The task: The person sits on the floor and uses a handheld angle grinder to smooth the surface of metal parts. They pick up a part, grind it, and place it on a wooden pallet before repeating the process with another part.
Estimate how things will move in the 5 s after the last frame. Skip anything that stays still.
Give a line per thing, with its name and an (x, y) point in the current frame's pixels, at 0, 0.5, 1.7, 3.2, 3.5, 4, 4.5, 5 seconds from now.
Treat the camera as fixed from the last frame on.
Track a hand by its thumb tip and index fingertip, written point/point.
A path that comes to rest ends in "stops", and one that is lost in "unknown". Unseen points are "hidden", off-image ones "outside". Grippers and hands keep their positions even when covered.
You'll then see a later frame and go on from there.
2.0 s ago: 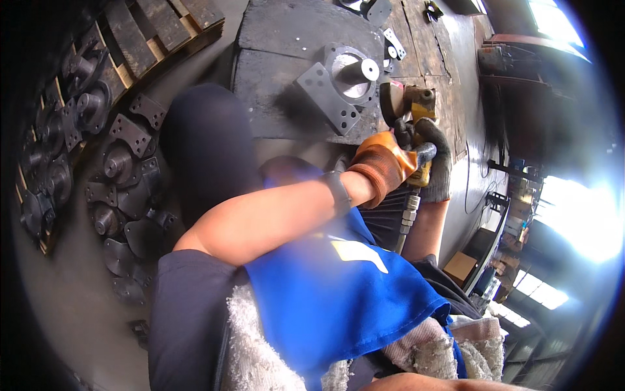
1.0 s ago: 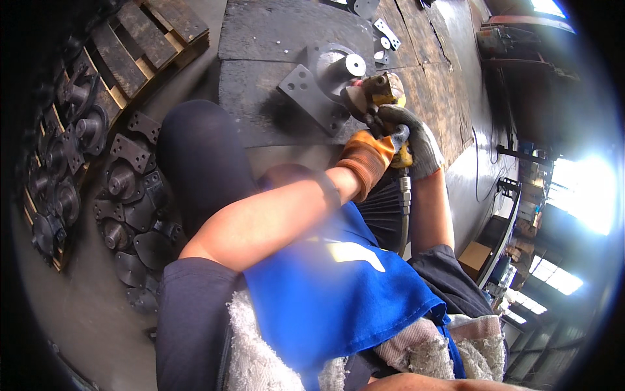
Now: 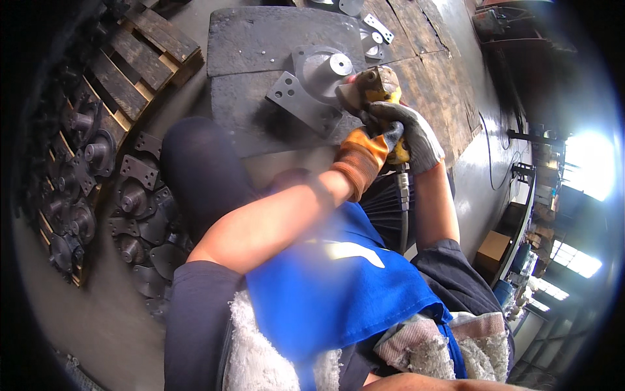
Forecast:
yellow angle grinder: (385, 109) (386, 114) (426, 133) (375, 108) (384, 111) (384, 118) stops
left hand: (402, 130)/(391, 133) (398, 142)/(388, 129) (292, 68)/(277, 64) (371, 150)/(372, 140) (378, 155)/(378, 145) (391, 133)/(394, 130) (370, 157)/(377, 145) (370, 148)/(377, 138)
right hand: (382, 114)/(374, 101) (380, 118)/(368, 112) (431, 123)/(410, 116) (372, 117)/(359, 106) (379, 112)/(367, 111) (379, 115)/(369, 118) (391, 121)/(378, 124) (381, 131)/(370, 125)

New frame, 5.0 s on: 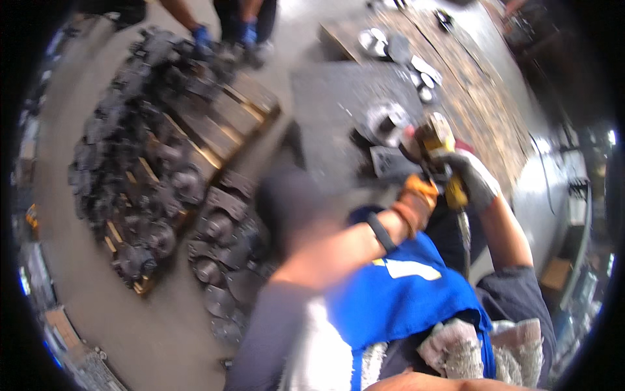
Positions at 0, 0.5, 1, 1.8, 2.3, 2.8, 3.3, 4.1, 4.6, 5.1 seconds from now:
yellow angle grinder: (442, 159) (439, 155) (437, 153) (442, 148) (438, 150) (434, 150) (431, 149) (436, 152) (435, 153) (474, 153)
left hand: (433, 184)/(438, 174) (445, 177)/(443, 175) (437, 187)/(427, 188) (450, 182)/(440, 179) (448, 177)/(442, 179) (442, 165)/(435, 174) (438, 178)/(435, 177) (433, 186)/(433, 180) (439, 180)/(426, 181) (418, 164)/(404, 146)
right hand: (439, 166)/(430, 163) (428, 176)/(420, 162) (427, 168)/(417, 159) (434, 165)/(428, 156) (434, 151)/(424, 149) (427, 150)/(419, 148) (429, 149)/(420, 148) (428, 156)/(422, 150) (427, 152)/(419, 150) (478, 150)/(460, 145)

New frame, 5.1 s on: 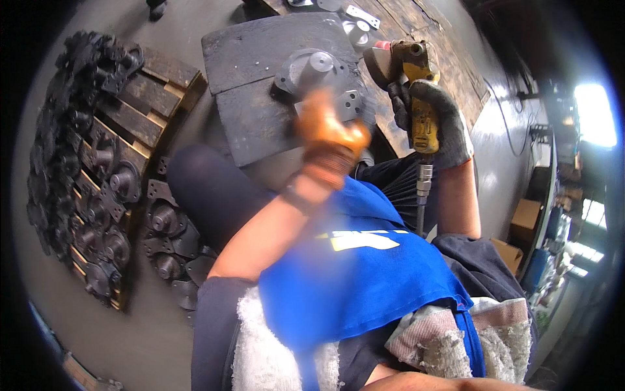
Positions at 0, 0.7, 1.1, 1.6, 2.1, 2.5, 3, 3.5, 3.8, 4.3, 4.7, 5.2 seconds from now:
yellow angle grinder: (418, 90) (398, 125) (384, 109) (373, 103) (371, 102) (370, 103) (367, 103) (428, 98) (427, 107) (425, 122) (416, 125) (373, 135)
metal flange bracket with post: (315, 81) (319, 81) (319, 81) (319, 81) (319, 81) (319, 81) (319, 81) (319, 81) (319, 81) (313, 77) (306, 92) (306, 92)
left hand: (351, 110)/(330, 91) (379, 153)/(384, 140) (369, 149)/(374, 137) (367, 149)/(370, 135) (367, 148)/(368, 131) (366, 149)/(368, 134) (364, 148)/(363, 137) (394, 131)/(381, 109) (307, 56)/(294, 39) (299, 66)/(292, 53) (278, 84)/(274, 103) (381, 159)/(371, 159)
right hand: (423, 85)/(400, 83) (396, 125)/(382, 123) (380, 117)/(365, 114) (367, 107)/(356, 105) (362, 109)/(352, 102) (368, 121)/(352, 108) (359, 114)/(351, 106) (435, 92)/(405, 83) (434, 96)/(418, 88) (429, 109)/(411, 102) (417, 115)/(397, 114) (366, 148)/(353, 145)

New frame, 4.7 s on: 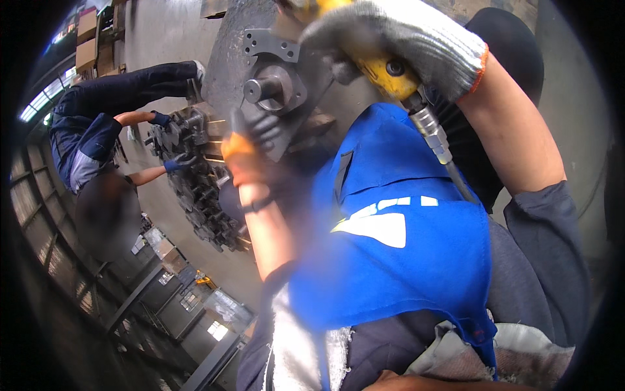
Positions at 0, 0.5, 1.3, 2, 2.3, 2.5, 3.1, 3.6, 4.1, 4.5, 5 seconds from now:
yellow angle grinder: (361, 44) (328, 98) (314, 105) outside outside outside outside outside outside outside (368, 10)
metal flange bracket with post: (271, 80) (271, 80) (271, 80) (278, 76) (273, 71) (250, 78) (232, 121) (233, 106) (270, 112) (265, 114) (273, 115)
left hand: (241, 109)/(263, 111) (327, 141)/(359, 118) (330, 130)/(338, 110) (325, 46)/(298, 27) (311, 40)/(292, 25) (249, 51)/(224, 38) (196, 127)/(195, 118) (225, 115)/(215, 93) (299, 142)/(302, 117) (307, 143)/(298, 120) (251, 141)/(252, 142)
right hand: (328, 43)/(323, 56) (337, 114)/(329, 115) (302, 123)/(307, 124) outside outside outside outside outside outside outside outside

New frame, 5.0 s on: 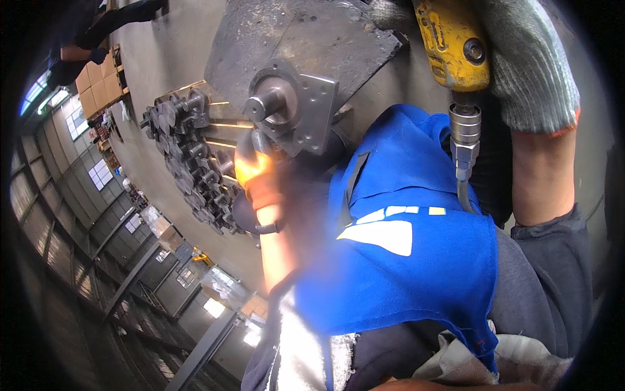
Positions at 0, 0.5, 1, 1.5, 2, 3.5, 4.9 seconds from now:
yellow angle grinder: (449, 27) (480, 26) (533, 8) outside hidden (310, 39) (306, 36)
metal flange bracket with post: (286, 105) (284, 107) (287, 102) (217, 16) outside stops
left hand: (261, 132)/(260, 132) (320, 136)/(293, 139) (329, 122)/(297, 109) (163, 33)/(181, 19) outside (226, 99)/(224, 90) (227, 69)/(231, 68)

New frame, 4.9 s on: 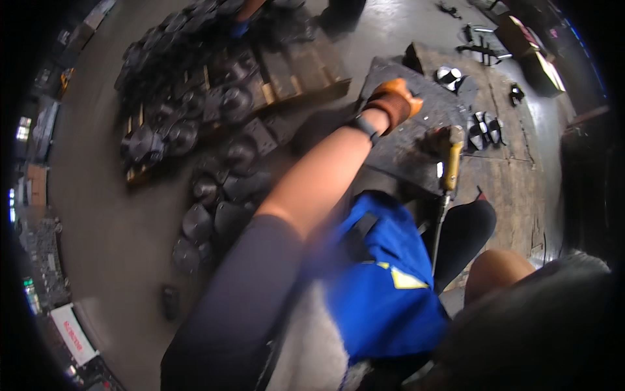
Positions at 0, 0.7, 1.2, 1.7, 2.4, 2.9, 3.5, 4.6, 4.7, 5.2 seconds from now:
yellow angle grinder: (452, 154) (452, 154) (452, 154) (452, 154) (452, 154) (452, 154) (448, 156) (525, 182) (524, 178) (512, 174)
metal flange bracket with post: hidden hidden (262, 293) (262, 293) (258, 296) (256, 292) (230, 218) (439, 128) (433, 127) (416, 136)
left hand: (415, 97)/(406, 94) (329, 77)/(332, 61) (249, 250)/(247, 246) (252, 277)/(249, 274) (248, 303)/(247, 306) (249, 287)/(245, 289) (212, 216)/(201, 214) (399, 137)/(407, 128) (396, 151)/(400, 143) (393, 122)/(382, 118)
right hand: (419, 261)/(432, 222) (285, 337)/(263, 327) (324, 323)/(309, 314) (455, 169)/(467, 162) (440, 180)/(446, 182) (436, 192)/(438, 191) (440, 155)/(444, 164) (528, 179)/(516, 157) (528, 178)/(517, 156) (514, 171)/(503, 156)

